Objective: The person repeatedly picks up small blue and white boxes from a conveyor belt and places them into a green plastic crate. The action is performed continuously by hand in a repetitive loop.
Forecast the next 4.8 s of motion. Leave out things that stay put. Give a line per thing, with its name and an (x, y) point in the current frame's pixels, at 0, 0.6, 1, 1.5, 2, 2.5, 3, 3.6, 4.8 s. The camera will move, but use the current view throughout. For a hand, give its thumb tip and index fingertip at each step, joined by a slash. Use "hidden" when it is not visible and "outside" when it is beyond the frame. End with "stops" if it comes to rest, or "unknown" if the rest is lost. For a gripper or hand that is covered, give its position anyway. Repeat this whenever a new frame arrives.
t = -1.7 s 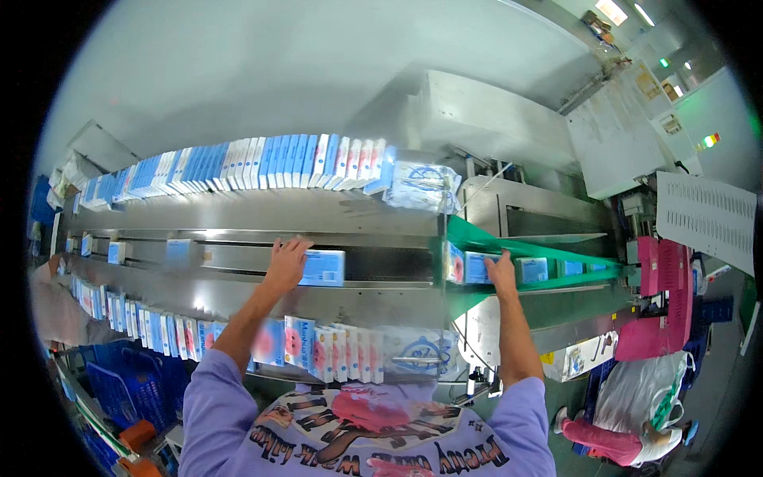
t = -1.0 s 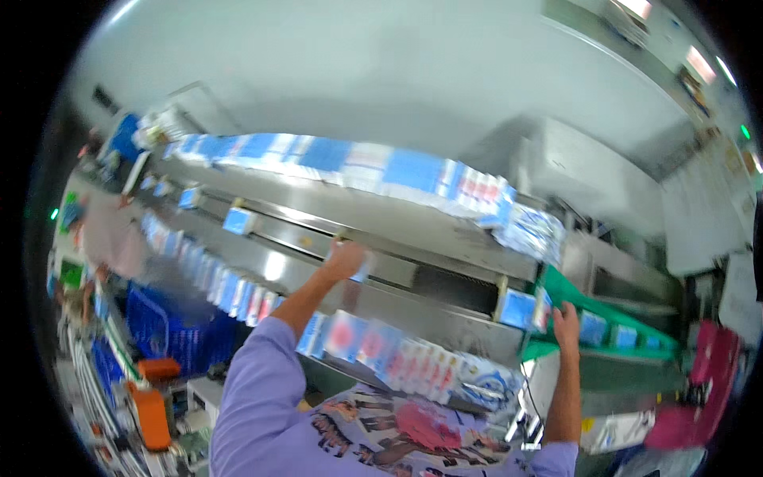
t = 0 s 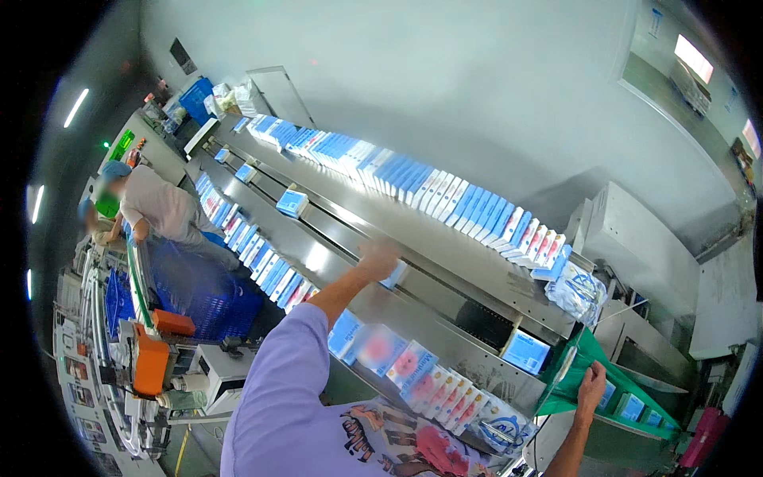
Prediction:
blue and white tissue pack: (525, 351) (581, 376) (584, 382) (608, 390) hidden hidden hidden hidden hidden
blue and white tissue pack: (391, 272) (450, 310) (495, 334) (495, 334) (584, 380) (604, 392) (615, 394) hidden hidden
blue and white tissue pack: (292, 203) (292, 203) (357, 248) (438, 297) (553, 345) (553, 345) (623, 373) (622, 384) hidden
blue and white tissue pack: hidden hidden hidden hidden (353, 243) (395, 275) (447, 309) (522, 350) (601, 386)
blue and white tissue pack: hidden hidden hidden hidden hidden (294, 205) (294, 205) (382, 265) (518, 346)
blue and white tissue pack: hidden hidden hidden hidden hidden hidden hidden (292, 203) (379, 274)
left hand: (384, 262)/(387, 256) (442, 298)/(449, 291) (387, 260)/(393, 248) (417, 288)/(422, 277) (441, 295)/(448, 281) (395, 273)/(397, 266) (438, 296)/(446, 288) (393, 264)/(392, 254) (380, 263)/(381, 254)
right hand: (588, 368)/(594, 360) (583, 370)/(600, 365) (593, 370)/(603, 366) (582, 363)/(594, 362) (594, 371)/(609, 372) (585, 364)/(591, 358) (585, 370)/(601, 363) (592, 368)/(597, 363) (583, 367)/(589, 361)

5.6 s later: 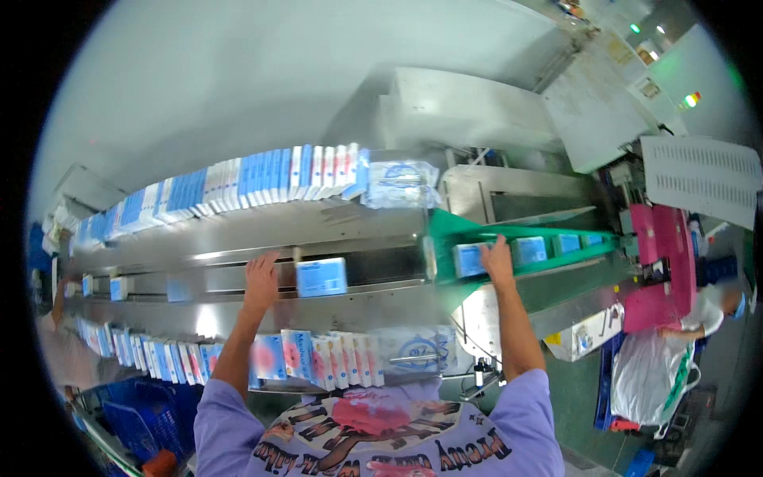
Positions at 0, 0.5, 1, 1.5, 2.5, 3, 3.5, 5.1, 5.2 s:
blue and white tissue pack: (472, 259) (497, 258) hidden hidden hidden hidden hidden hidden hidden
blue and white tissue pack: (321, 278) (321, 278) (461, 264) (430, 298) hidden hidden hidden hidden hidden
blue and white tissue pack: (180, 287) (235, 288) (297, 279) (377, 270) (479, 259) hidden hidden hidden hidden
blue and white tissue pack: hidden (129, 295) (129, 295) (205, 285) (344, 274) (344, 274) (473, 257) hidden hidden
blue and white tissue pack: hidden hidden hidden (124, 285) (124, 285) (251, 282) (306, 278) (501, 256) (501, 256)
left hand: (276, 271)/(280, 256) (243, 272)/(241, 264) (284, 275)/(286, 262) (232, 275)/(231, 265) (228, 274)/(228, 261) (252, 275)/(253, 266) (289, 270)/(292, 257) (228, 271)/(228, 258) (227, 274)/(229, 262)
right hand: (485, 249)/(502, 236) (470, 253)/(476, 239) (472, 254)/(487, 238) (475, 250)/(478, 240) (487, 244)/(496, 231) (468, 249)/(475, 238) (484, 247)/(500, 236) (482, 247)/(489, 239) (470, 248)/(476, 239)

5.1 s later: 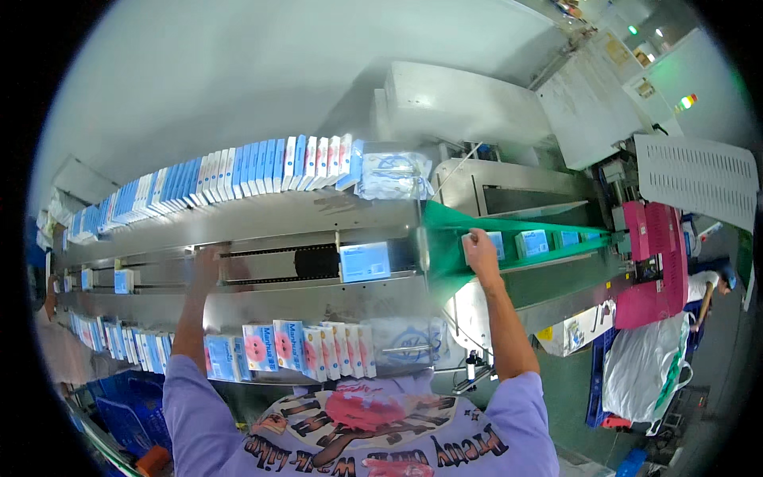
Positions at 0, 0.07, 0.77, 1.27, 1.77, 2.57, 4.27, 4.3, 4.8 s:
blue and white tissue pack: (365, 261) (365, 261) (462, 252) (490, 250) hidden hidden hidden hidden hidden
blue and white tissue pack: (209, 270) (209, 269) (300, 269) (374, 259) (458, 247) (490, 246) hidden hidden hidden
blue and white tissue pack: hidden hidden (159, 278) (199, 276) (271, 272) (390, 258) hidden hidden hidden
blue and white tissue pack: hidden hidden hidden hidden (148, 274) (209, 271) (462, 252) (462, 251) (471, 254)
blue and white tissue pack: hidden hidden hidden hidden hidden hidden (289, 269) (293, 269) (368, 262)
blue and white tissue pack: hidden hidden hidden hidden hidden hidden (157, 275) (157, 275) (198, 279)
left hand: (218, 262)/(218, 249) (218, 265)/(219, 252) (287, 264)/(291, 252) (218, 267)/(219, 255) (268, 264)/(268, 254) (235, 263)/(238, 251) (285, 263)/(288, 250) (283, 262)/(286, 249) (207, 269)/(206, 255)
right hand: (472, 238)/(479, 231) (460, 239)/(466, 231) (466, 241)/(482, 229) (461, 240)/(469, 231) (457, 243)/(470, 230) (457, 238)/(463, 226) (461, 244)/(479, 233) (463, 243)/(481, 232) (464, 238)/(468, 226)

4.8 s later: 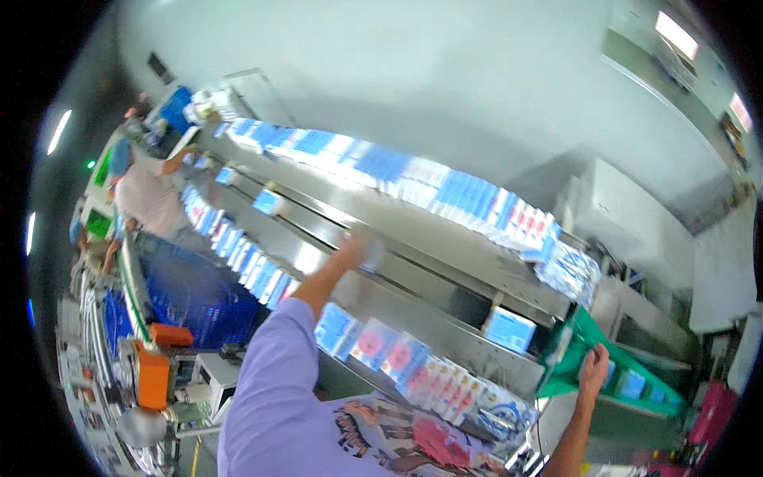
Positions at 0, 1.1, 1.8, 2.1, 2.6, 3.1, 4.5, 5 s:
blue and white tissue pack: (509, 329) (599, 371) hidden hidden hidden hidden hidden hidden
blue and white tissue pack: (364, 252) (491, 318) (585, 359) (590, 363) (608, 370) hidden hidden hidden
blue and white tissue pack: hidden (360, 244) (438, 292) (470, 310) (536, 340) (586, 365) hidden hidden
blue and white tissue pack: hidden hidden (382, 240) (382, 240) (408, 270) (475, 301) (591, 369) (611, 370)
blue and white tissue pack: hidden hidden hidden hidden hidden hidden (347, 225) (388, 264)
left hand: (371, 247)/(376, 236) (417, 266)/(425, 253) (436, 284)/(440, 275) (456, 291)/(464, 281) (395, 262)/(400, 252) (447, 292)/(453, 281) (420, 260)/(428, 247) (386, 257)/(388, 252)
right hand: (593, 354)/(601, 346) (593, 357)/(605, 351) (585, 353)/(602, 350) (599, 360)/(617, 358) (586, 346)/(595, 343) (587, 355)/(605, 352) (604, 363)/(617, 360) (590, 346)/(600, 341)

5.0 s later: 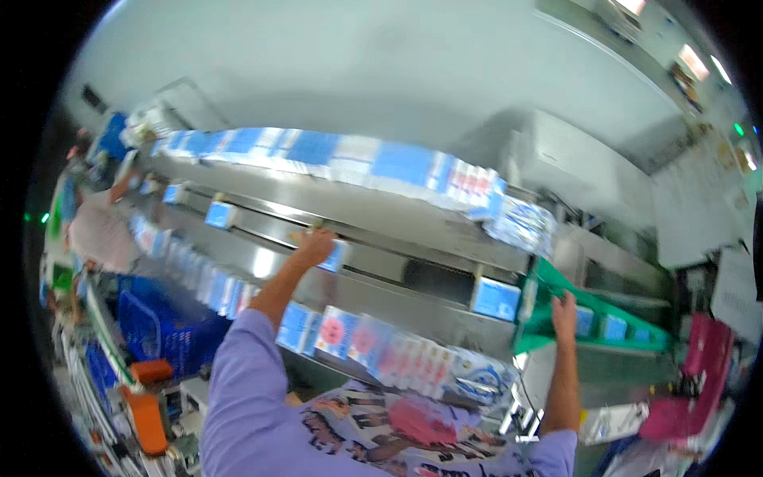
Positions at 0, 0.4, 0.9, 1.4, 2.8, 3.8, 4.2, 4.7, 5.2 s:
blue and white tissue pack: (496, 299) (563, 315) (561, 312) hidden hidden hidden hidden hidden hidden
blue and white tissue pack: (328, 253) (393, 268) (449, 288) (449, 288) hidden hidden hidden hidden hidden
blue and white tissue pack: hidden (249, 219) (278, 241) (354, 262) (549, 312) hidden hidden hidden hidden
blue and white tissue pack: hidden hidden hidden (240, 217) (385, 270) (512, 302) (551, 313) (579, 328) hidden
blue and white tissue pack: hidden hidden hidden hidden (253, 226) (356, 262) (406, 276) (486, 300) (548, 316)
blue and white tissue pack: hidden hidden hidden hidden hidden hidden (264, 230) (326, 249) (382, 270)
left hand: (325, 247)/(326, 241) (377, 262)/(382, 255) (319, 238)/(320, 228) (350, 252)/(354, 243) (377, 261)/(381, 251) (355, 254)/(358, 246) (396, 265)/(403, 254) (327, 242)/(330, 234) (380, 263)/(383, 253)
right hand: (554, 296)/(562, 289) (554, 305)/(569, 297) (577, 304)/(584, 295) (550, 300)/(561, 297) (546, 304)/(563, 299) (548, 302)/(559, 296) (560, 306)/(576, 301) (561, 305)/(566, 296) (551, 302)/(567, 296)

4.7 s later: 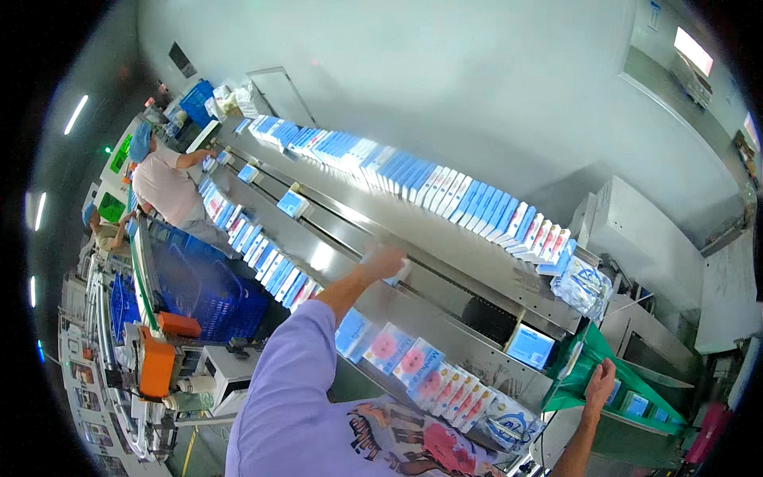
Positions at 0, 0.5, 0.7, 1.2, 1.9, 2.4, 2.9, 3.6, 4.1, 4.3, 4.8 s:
blue and white tissue pack: (531, 347) (584, 373) (586, 374) (609, 384) hidden hidden hidden hidden hidden hidden hidden
blue and white tissue pack: (393, 268) (443, 300) (464, 312) (524, 341) (585, 373) (612, 378) hidden hidden hidden hidden hidden
blue and white tissue pack: hidden (355, 238) (355, 238) (397, 265) (470, 313) (525, 339) (595, 373) (609, 384) hidden hidden hidden
blue and white tissue pack: hidden hidden hidden hidden (346, 236) (376, 262) (442, 301) (527, 339) (575, 363) (593, 372) (613, 386)
blue and white tissue pack: hidden hidden hidden hidden hidden hidden (316, 227) (371, 259) (447, 299) (468, 314) (529, 343)
blue and white tissue pack: hidden hidden hidden hidden hidden hidden hidden (266, 223) (266, 223) (266, 223) (430, 277)
left hand: (393, 261)/(397, 254) (441, 293)/(446, 284) (457, 302)/(464, 293) (388, 258)/(392, 249) (457, 301)/(462, 291) (398, 258)/(399, 248) (443, 292)/(448, 284) (398, 264)/(401, 256) (453, 300)/(460, 289) (470, 305)/(481, 296) (393, 263)/(398, 257)

